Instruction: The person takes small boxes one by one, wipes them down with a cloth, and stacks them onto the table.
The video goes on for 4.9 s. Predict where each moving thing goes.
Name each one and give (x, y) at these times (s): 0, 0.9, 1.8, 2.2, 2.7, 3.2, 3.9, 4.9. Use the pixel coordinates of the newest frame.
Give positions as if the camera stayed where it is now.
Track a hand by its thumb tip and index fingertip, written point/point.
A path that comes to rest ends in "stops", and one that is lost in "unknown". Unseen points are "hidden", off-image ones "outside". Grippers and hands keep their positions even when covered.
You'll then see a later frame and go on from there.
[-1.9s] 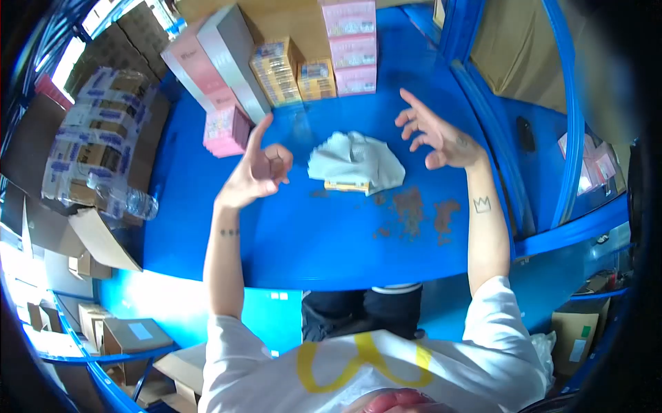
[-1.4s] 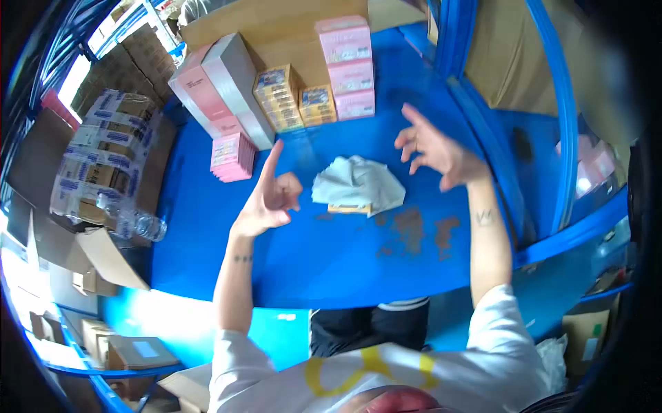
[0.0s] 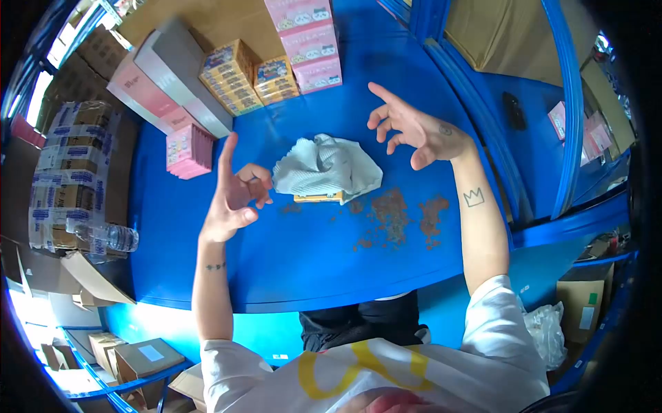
pale green cleaning cloth: (327, 168) (327, 168) (303, 164) (318, 175) stops
small yellow cartoon box: (318, 196) (318, 196) (256, 167) (291, 184) (278, 201) stops
left hand: (260, 211)/(238, 133) (299, 213)/(288, 171) (298, 192)/(243, 151) (305, 210)/(264, 146) (205, 253)/(186, 148) (194, 247)/(176, 147) (195, 248)/(180, 146) unknown
right hand: (405, 167)/(370, 89) (358, 172)/(341, 113) (299, 196)/(285, 192) (323, 168)/(312, 148) (400, 216)/(344, 97) (405, 214)/(346, 95) (408, 214)/(345, 96) unknown

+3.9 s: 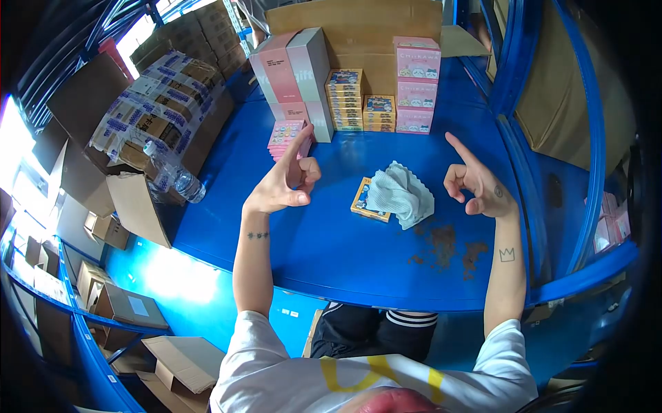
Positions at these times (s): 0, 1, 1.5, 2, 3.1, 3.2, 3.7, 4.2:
pale green cleaning cloth: (400, 193) (400, 193) (400, 193) (400, 193) (390, 191) (401, 197) (412, 164) (412, 182)
small yellow cartoon box: (365, 200) (365, 200) (365, 200) (365, 200) (386, 191) (388, 190) (393, 184) (376, 177)

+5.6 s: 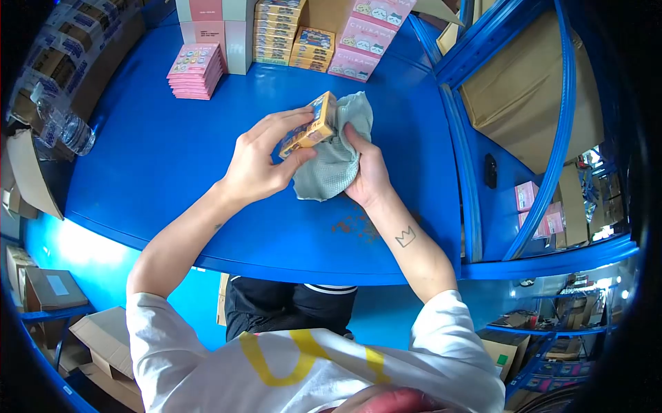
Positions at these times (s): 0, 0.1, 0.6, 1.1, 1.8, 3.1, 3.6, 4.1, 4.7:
pale green cleaning cloth: (333, 157) (329, 164) (330, 149) (323, 154) (327, 154) (323, 155) (340, 141) (361, 114) (344, 154)
small yellow cartoon box: (309, 126) (315, 129) (306, 121) (302, 124) (310, 1) outside stops
small yellow cartoon box: (314, 39) (314, 39) (314, 39) (314, 39) (314, 39) (314, 39) (318, 41) (333, 132) (316, 131)
left hand: (312, 154)/(312, 125) (315, 157)/(319, 130) (287, 140)/(305, 117) (278, 140)/(295, 115) (299, 14)/(316, 9) (290, 31)/(304, 21) (318, 52)/(328, 39) (326, 157)/(336, 142) (318, 160)/(344, 138)
right hand: (348, 124)/(327, 118) (345, 126)/(325, 120) (350, 126)/(332, 119) (338, 131)/(321, 127) (339, 135)/(320, 128) (333, 135)/(315, 131) (374, 118)/(342, 104) (371, 120)/(335, 103) (359, 126)/(332, 122)

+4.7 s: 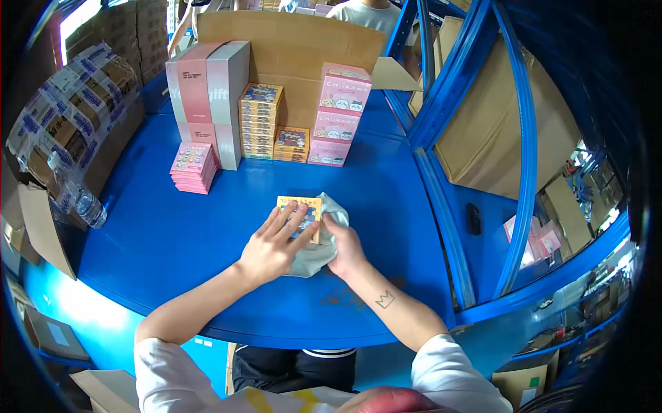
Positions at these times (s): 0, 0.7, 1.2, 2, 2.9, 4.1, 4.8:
pale green cleaning cloth: (324, 237) (323, 236) (305, 259) (342, 226) (323, 238) stops
small yellow cartoon box: (300, 219) (303, 217) (301, 225) (314, 234) (292, 202) (277, 86) (266, 88)
left hand: (302, 245)/(321, 225) (299, 244)/(314, 223) (281, 220)/(281, 196) (320, 260)/(310, 222) (275, 215)/(280, 197) (263, 105)/(278, 92) (329, 209)/(317, 78)
right hand: (335, 211)/(313, 209) (336, 206)/(311, 206) (332, 212)/(304, 205) (333, 205)/(328, 206) (325, 206)/(303, 212) (323, 209)/(300, 219) (324, 209)/(297, 218)

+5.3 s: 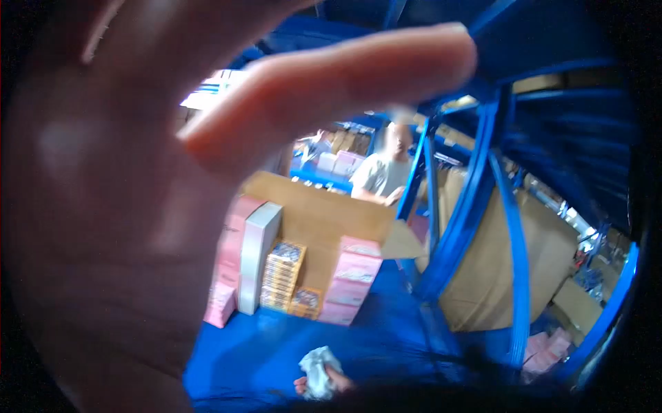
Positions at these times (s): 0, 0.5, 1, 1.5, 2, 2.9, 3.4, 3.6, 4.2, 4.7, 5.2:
pale green cleaning cloth: (319, 372) (319, 383) (326, 377) (311, 363) (315, 391) (314, 382) (314, 375) (312, 375) (312, 375) stops
left hand: (139, 284)/(89, 214) (306, 309)/(293, 226) (308, 363)/(312, 345) (289, 357)/(283, 349) (305, 363)/(297, 352) (304, 305)/(310, 293) (301, 309)/(308, 299) (296, 309)/(304, 299) (298, 310)/(307, 300) (306, 310)/(311, 301) (300, 307)/(308, 297)
right hand: (329, 362)/(303, 370) (325, 363)/(300, 367) (343, 355)/(317, 351) (355, 357)/(335, 346) (328, 373)/(310, 366) (335, 359)/(314, 354) (341, 361)/(317, 354) (335, 360)/(314, 353) unknown

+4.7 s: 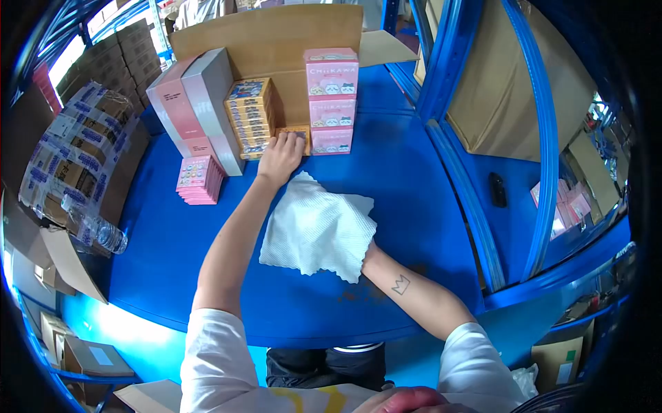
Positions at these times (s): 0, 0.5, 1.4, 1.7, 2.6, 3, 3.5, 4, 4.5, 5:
pale green cleaning cloth: (319, 227) (317, 231) (313, 235) (313, 236) (310, 237) (311, 242) (310, 248) stops
small yellow cartoon box: (295, 136) (295, 138) (296, 141) (294, 141) (294, 148) (296, 177) (295, 189) stops
left hand: (296, 150)/(298, 138) (289, 149)/(292, 134) (289, 152)/(292, 138) (289, 155)/(289, 139) (296, 153)/(287, 140) (296, 182)/(293, 162) (295, 186)/(297, 162) (273, 152)/(278, 138) (275, 151)/(284, 135) (275, 151)/(286, 132)
right hand: (340, 201)/(319, 196) (333, 205)/(309, 205) (326, 214)/(312, 205) (319, 217)/(306, 203) (317, 225)/(308, 206) (311, 237)/(305, 213) (326, 209)/(313, 215) unknown

